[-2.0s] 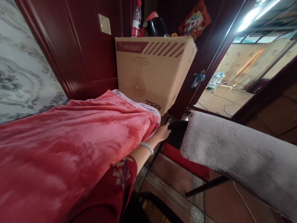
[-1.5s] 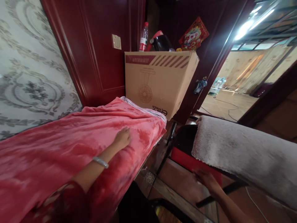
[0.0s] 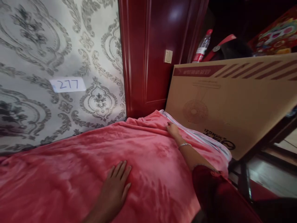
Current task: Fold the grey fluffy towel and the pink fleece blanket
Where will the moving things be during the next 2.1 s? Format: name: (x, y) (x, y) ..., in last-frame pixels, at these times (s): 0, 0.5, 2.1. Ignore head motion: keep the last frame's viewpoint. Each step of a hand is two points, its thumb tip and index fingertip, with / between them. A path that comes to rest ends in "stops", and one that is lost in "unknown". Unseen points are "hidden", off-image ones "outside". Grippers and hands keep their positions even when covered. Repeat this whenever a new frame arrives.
right hand: (166, 125)/(165, 122) (156, 127)/(154, 126) (155, 122)/(154, 120)

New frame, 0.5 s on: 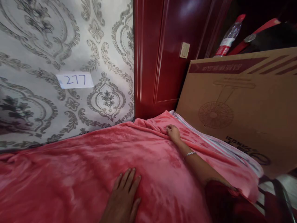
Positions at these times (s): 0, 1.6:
right hand: (167, 129)/(165, 128) (165, 124)/(164, 121)

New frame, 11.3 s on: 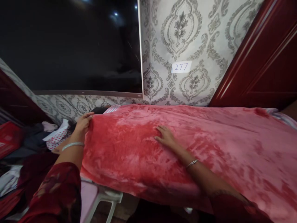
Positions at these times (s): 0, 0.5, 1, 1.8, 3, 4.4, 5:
pink fleece blanket: hidden (190, 148) (190, 149) (175, 143) (180, 144) (183, 149) (183, 152)
right hand: (155, 138)/(155, 129) (156, 133)/(154, 135) (157, 133)/(155, 135) (185, 134)/(183, 130) (208, 133)/(204, 136) (206, 140)/(203, 136) (205, 141)/(204, 144)

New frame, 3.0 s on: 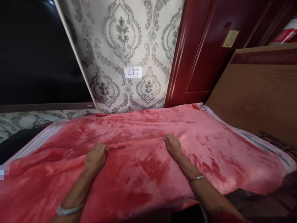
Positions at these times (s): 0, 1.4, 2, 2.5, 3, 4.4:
pink fleece blanket: (142, 158) (145, 162) (145, 166) (149, 169) (148, 175) (144, 171)
left hand: (107, 148)/(107, 152) (113, 155)/(111, 158) (114, 155)/(111, 159) (79, 169)/(80, 170) (62, 164)/(65, 164) outside
right hand: (165, 138)/(162, 140) (163, 145)/(161, 141) (162, 147)/(163, 149) (164, 148)/(164, 148) (172, 144)/(170, 143) (177, 154)/(176, 151)

